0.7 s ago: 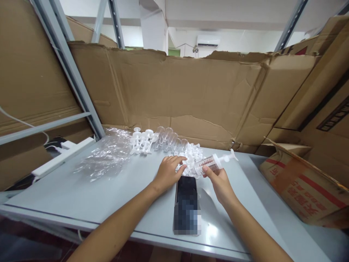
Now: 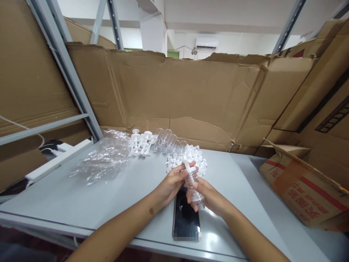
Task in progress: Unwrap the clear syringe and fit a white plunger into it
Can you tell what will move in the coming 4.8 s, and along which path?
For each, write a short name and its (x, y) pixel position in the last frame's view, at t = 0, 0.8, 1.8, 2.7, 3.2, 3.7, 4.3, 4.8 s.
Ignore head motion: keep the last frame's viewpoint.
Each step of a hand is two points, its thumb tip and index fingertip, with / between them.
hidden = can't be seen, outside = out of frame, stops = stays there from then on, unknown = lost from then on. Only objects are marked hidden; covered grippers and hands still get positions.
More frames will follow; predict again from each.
clear syringe barrel: (194, 186) (206, 175) (224, 174) (227, 178) (229, 179) (230, 173) (256, 157) (200, 186)
white plunger: (189, 170) (177, 163) (188, 167) (192, 171) (193, 172) (196, 174) (224, 155) (190, 163)
left hand: (189, 171)/(195, 164) (181, 169)/(181, 162) (176, 166)/(186, 156) (184, 170)/(192, 161) (185, 173)/(192, 167) (185, 174)/(191, 172) (183, 178)/(189, 176) (190, 173)/(196, 176)
right hand: (193, 182)/(188, 186) (212, 172)/(198, 163) (236, 168)/(213, 166) (240, 173)/(214, 172) (240, 173)/(214, 172) (240, 166)/(217, 167) (267, 151)/(249, 152) (197, 197)/(195, 176)

